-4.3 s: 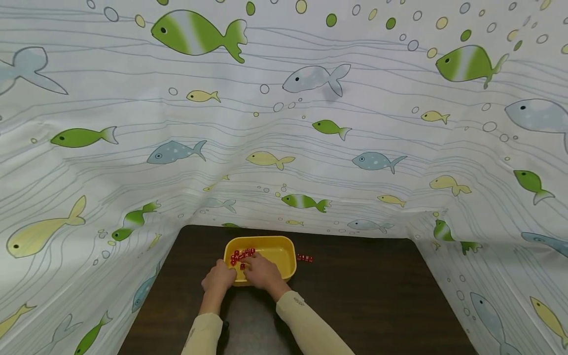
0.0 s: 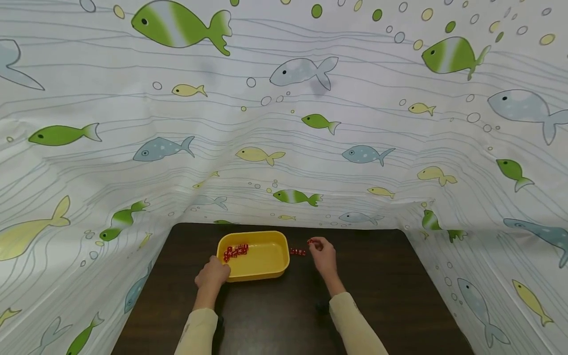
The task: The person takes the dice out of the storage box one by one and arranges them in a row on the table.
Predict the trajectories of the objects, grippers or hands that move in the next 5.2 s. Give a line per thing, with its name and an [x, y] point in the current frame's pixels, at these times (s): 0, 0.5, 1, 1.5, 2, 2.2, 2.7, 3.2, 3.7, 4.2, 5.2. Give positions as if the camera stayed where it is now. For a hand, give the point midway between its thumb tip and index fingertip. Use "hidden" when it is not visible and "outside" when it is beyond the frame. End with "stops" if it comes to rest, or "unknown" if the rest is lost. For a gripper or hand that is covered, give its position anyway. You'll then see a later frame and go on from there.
red die: [311, 242] [313, 249] [310, 252] stops
right hand: [307, 244] [309, 250] [306, 254] [305, 254] [308, 253] [307, 249] [282, 240] [252, 252] [241, 259] [241, 262] [243, 268]

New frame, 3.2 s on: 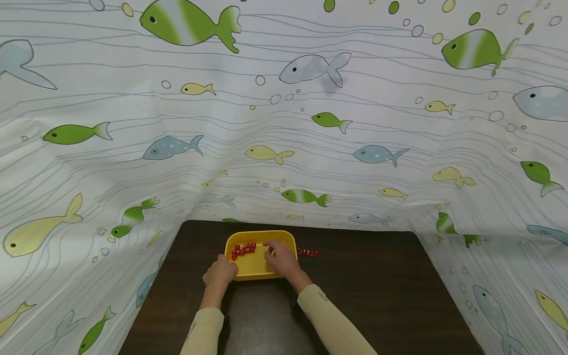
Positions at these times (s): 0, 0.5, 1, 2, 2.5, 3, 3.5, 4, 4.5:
red die: hidden [254, 251] [255, 251] [259, 259] [258, 259] [258, 258] [262, 251] [283, 244] [305, 239]
right hand: [260, 252] [249, 258] [249, 261] [250, 267] [250, 268] [249, 264] [255, 255] [278, 245] [301, 241]

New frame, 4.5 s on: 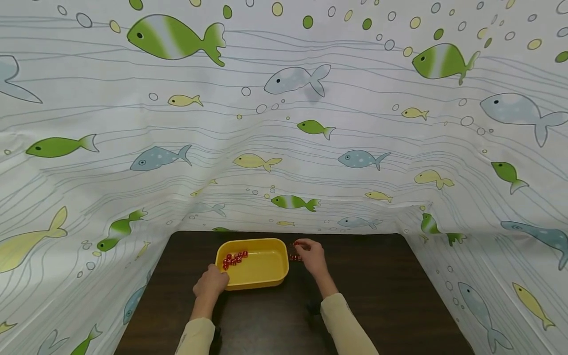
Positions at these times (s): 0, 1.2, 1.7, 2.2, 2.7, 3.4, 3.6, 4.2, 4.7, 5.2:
red die: [295, 244] [313, 258] stops
right hand: [291, 246] [310, 261] [308, 261] [306, 261] [310, 253] [265, 248] [252, 254] [234, 266] [236, 267] [239, 272]

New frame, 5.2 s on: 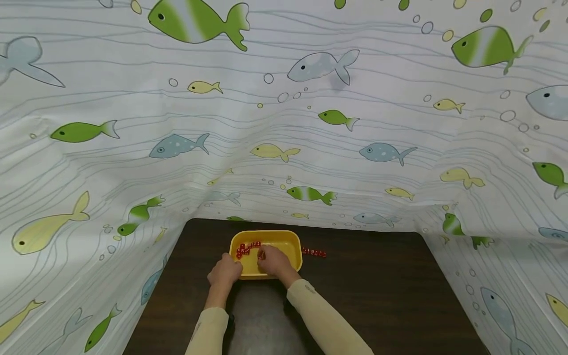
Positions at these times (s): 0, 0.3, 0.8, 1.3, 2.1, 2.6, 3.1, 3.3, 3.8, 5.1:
red die: [261, 254] [261, 255] [262, 252] [268, 245] [298, 236] [323, 242] [334, 252] [333, 254] stops
right hand: [253, 262] [253, 263] [253, 259] [262, 248] [293, 239] [320, 244] [328, 256] [328, 258] [326, 256] [297, 239]

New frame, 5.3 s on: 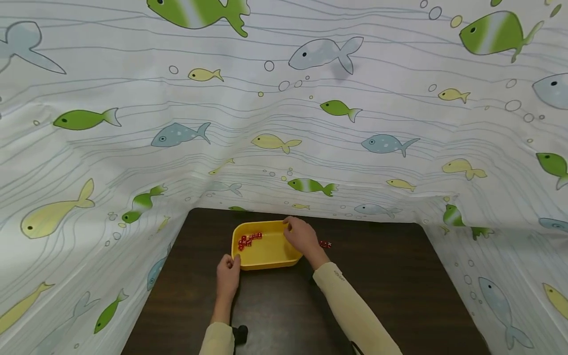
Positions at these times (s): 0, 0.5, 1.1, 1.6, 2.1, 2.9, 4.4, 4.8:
red die: [259, 236] [259, 236] [261, 238] [266, 242] [274, 237] [304, 226] [337, 244] [335, 243]
right hand: [279, 229] [256, 242] [255, 247] [259, 250] [265, 243] [299, 229] [331, 247] [330, 247]

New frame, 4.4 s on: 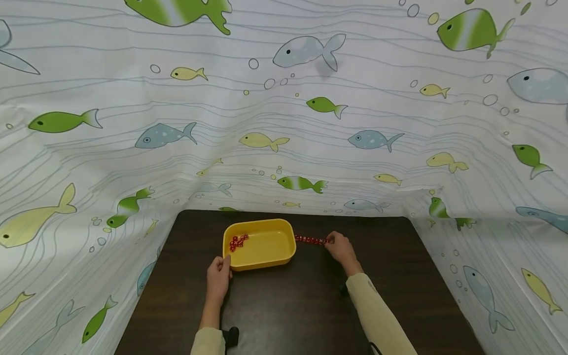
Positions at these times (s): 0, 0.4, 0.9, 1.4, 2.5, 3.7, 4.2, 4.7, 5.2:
right hand: [323, 244] [321, 244] [321, 243] [326, 237] [263, 238] [241, 254] [240, 250] [242, 250] [244, 253]

